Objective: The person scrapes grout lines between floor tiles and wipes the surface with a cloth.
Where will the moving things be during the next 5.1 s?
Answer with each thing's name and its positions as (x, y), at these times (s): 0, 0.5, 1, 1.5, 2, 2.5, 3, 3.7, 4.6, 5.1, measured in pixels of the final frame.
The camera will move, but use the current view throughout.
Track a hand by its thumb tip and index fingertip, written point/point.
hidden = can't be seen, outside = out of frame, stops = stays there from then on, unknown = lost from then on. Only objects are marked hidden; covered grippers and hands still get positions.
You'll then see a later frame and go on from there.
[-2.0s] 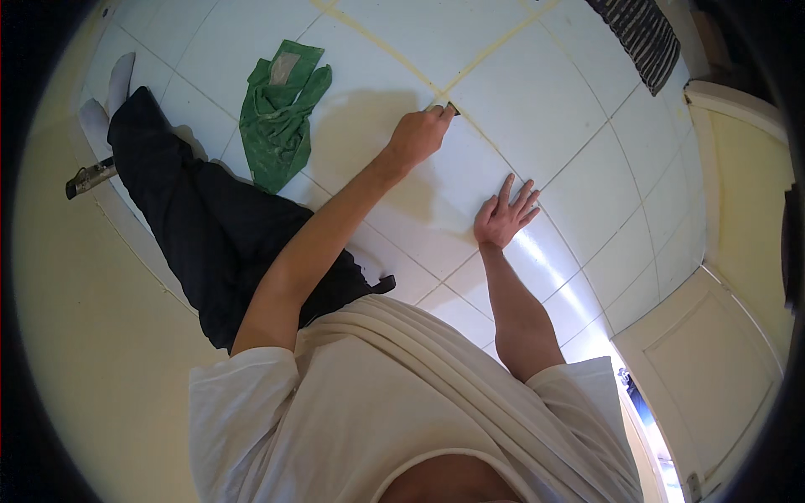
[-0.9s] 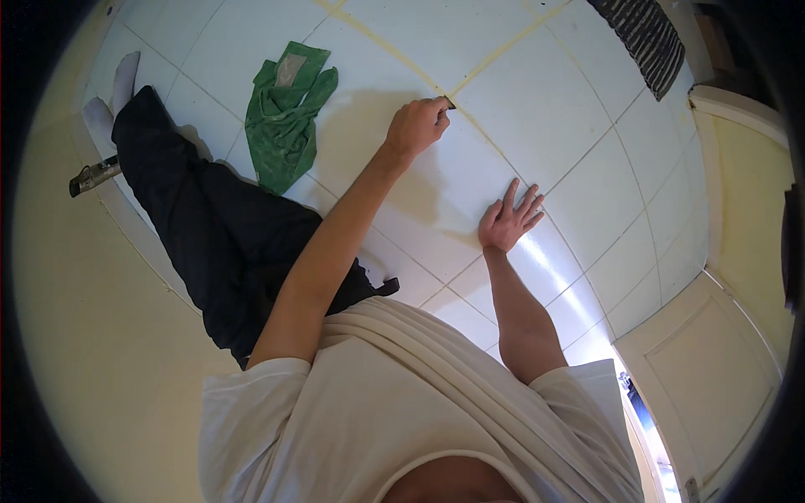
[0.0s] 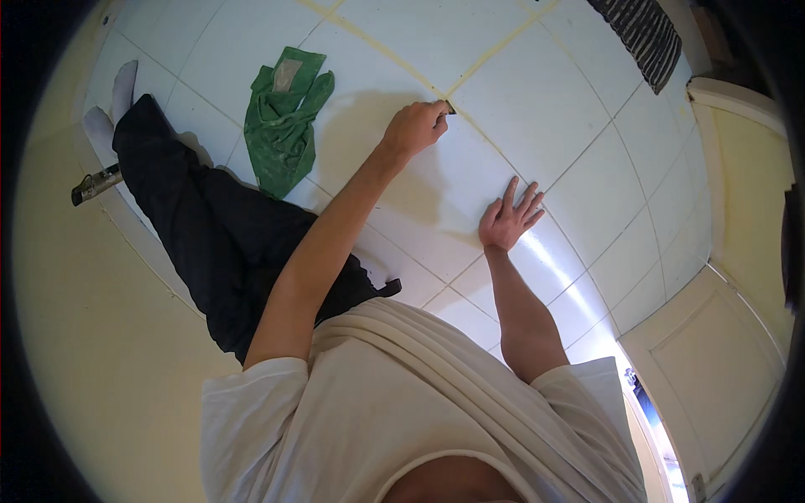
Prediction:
small metal scraper: (448, 108) (452, 117) (457, 120) (440, 110) (442, 104) (438, 102) (438, 103) (450, 112) (445, 108) (472, 137)
left hand: (441, 119)/(442, 114) (447, 128)/(448, 122) (455, 131)/(454, 123) (442, 117)/(440, 111) (440, 109)/(441, 105) (438, 108)/(435, 101) (436, 107)/(435, 101) (448, 112)/(446, 107) (444, 110)/(440, 105) (473, 140)/(469, 132)

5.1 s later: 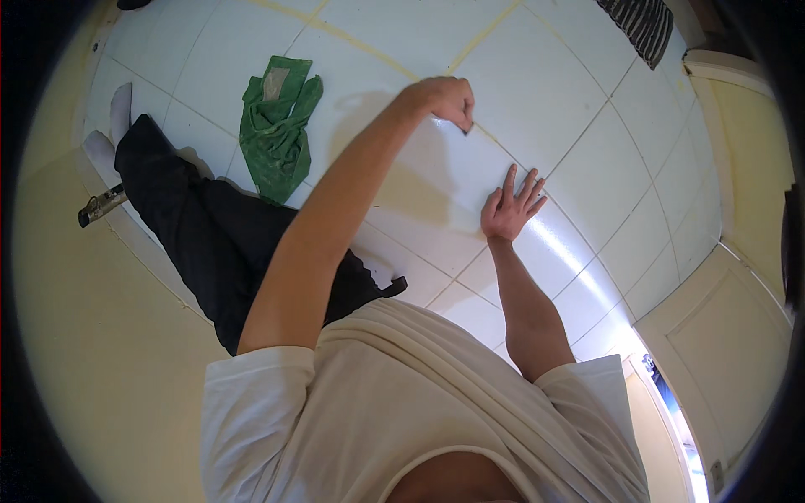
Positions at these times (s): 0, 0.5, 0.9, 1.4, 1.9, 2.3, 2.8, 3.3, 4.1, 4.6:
small metal scraper: (464, 127) (465, 126) (436, 104) (491, 150) (460, 124) (469, 127) (429, 117) (501, 159) (502, 146) (470, 119)
left hand: (465, 131)/(461, 123) (466, 129)/(462, 122) (436, 104)/(431, 99) (490, 150)/(488, 144) (460, 124)/(456, 117) (472, 147)/(473, 132) (430, 132)/(430, 129) (516, 158)/(519, 165) (510, 143)/(514, 152) (478, 115)/(484, 123)

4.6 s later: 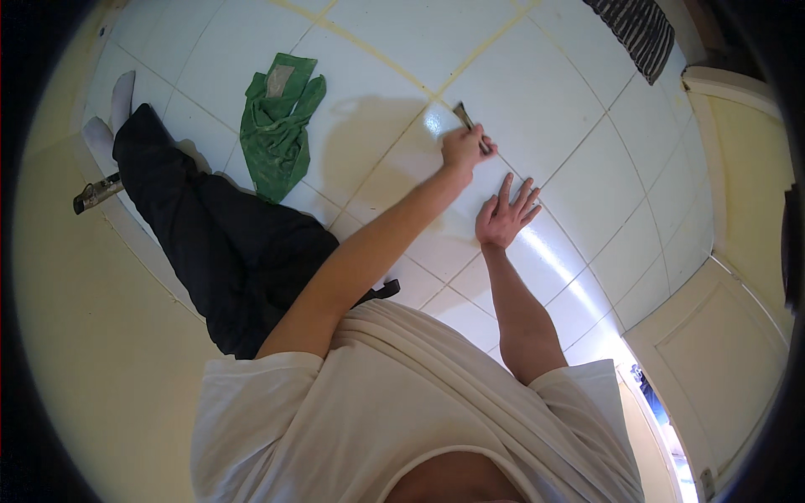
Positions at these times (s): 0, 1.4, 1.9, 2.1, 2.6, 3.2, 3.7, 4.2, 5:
small metal scraper: (472, 127) (483, 132) (476, 128) (480, 135) (480, 133) (486, 141) (477, 129) (476, 129) (494, 145)
left hand: (479, 124)/(484, 132) (492, 128)/(495, 135) (487, 125)/(490, 133) (489, 130)/(492, 138) (489, 129)/(492, 137) (496, 137)/(498, 146) (486, 125)/(488, 131) (484, 125)/(488, 134) (502, 140)/(505, 149)

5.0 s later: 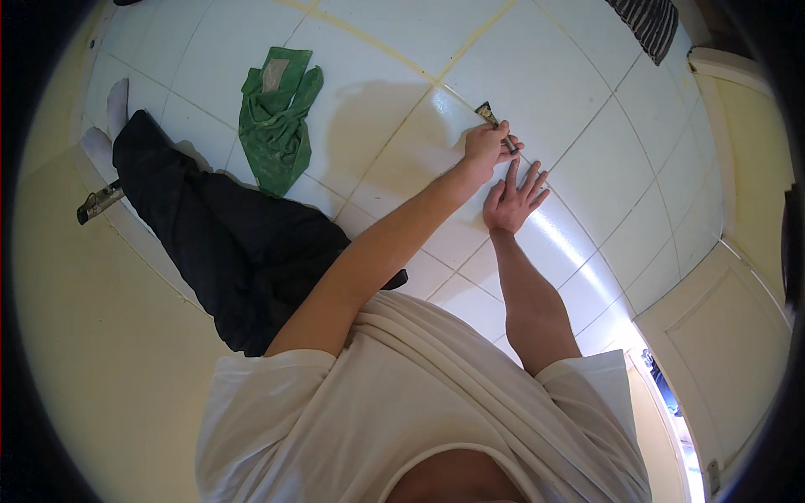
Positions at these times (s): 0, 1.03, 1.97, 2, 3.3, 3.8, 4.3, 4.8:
small metal scraper: (498, 128) (495, 120) (512, 138) (508, 132) (516, 149) (489, 118) (464, 94) (469, 105)
left hand: (506, 123)/(509, 132) (504, 115)/(508, 124) (516, 131)/(520, 140) (512, 125)/(517, 134) (524, 144)/(527, 155) (494, 111)/(499, 119) (468, 88)/(474, 97) (471, 100)/(481, 108)

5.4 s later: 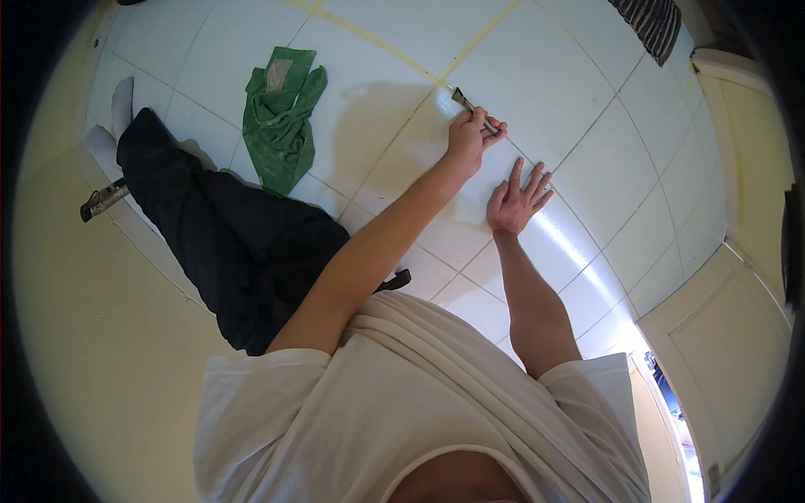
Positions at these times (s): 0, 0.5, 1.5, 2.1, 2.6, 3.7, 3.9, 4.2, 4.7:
small metal scraper: (475, 112) (474, 111) (428, 76) (446, 80) (463, 93) (475, 118) (497, 138) (483, 121) (465, 101)
left hand: (478, 108)/(488, 116) (475, 104)/(484, 112) (425, 78)/(429, 68) (438, 75)/(445, 78) (445, 88)/(458, 91) (461, 114)/(482, 123) (480, 129)/(497, 138) (459, 116)/(481, 119) (450, 112)/(466, 103)

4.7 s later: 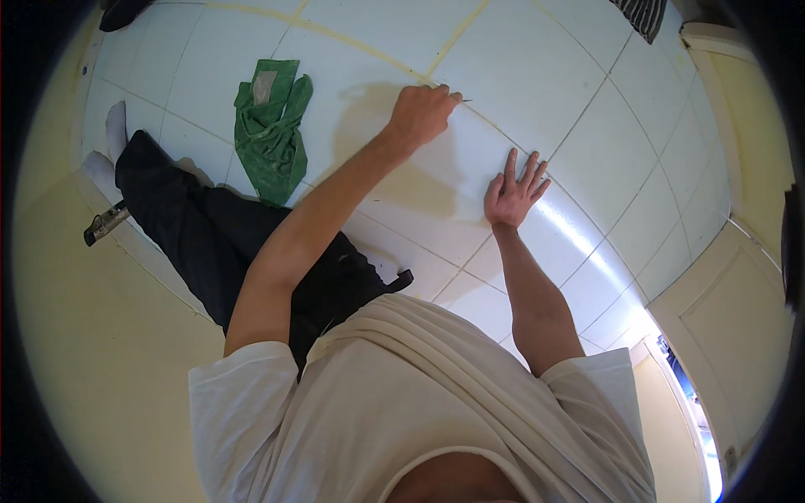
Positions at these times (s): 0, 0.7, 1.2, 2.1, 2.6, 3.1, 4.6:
small metal scraper: (454, 97) (441, 90) (432, 86) (411, 153) (411, 153) (411, 153) hidden
green cloth: (270, 130) (270, 130) (270, 130) (269, 132) (344, 100) (378, 113) (412, 121)
left hand: (440, 108)/(455, 98) (426, 105)/(438, 89) (412, 102)/(428, 84) (293, 135)/(283, 125) (423, 93)/(418, 71) (451, 107)/(452, 92) (479, 159)/(502, 155)

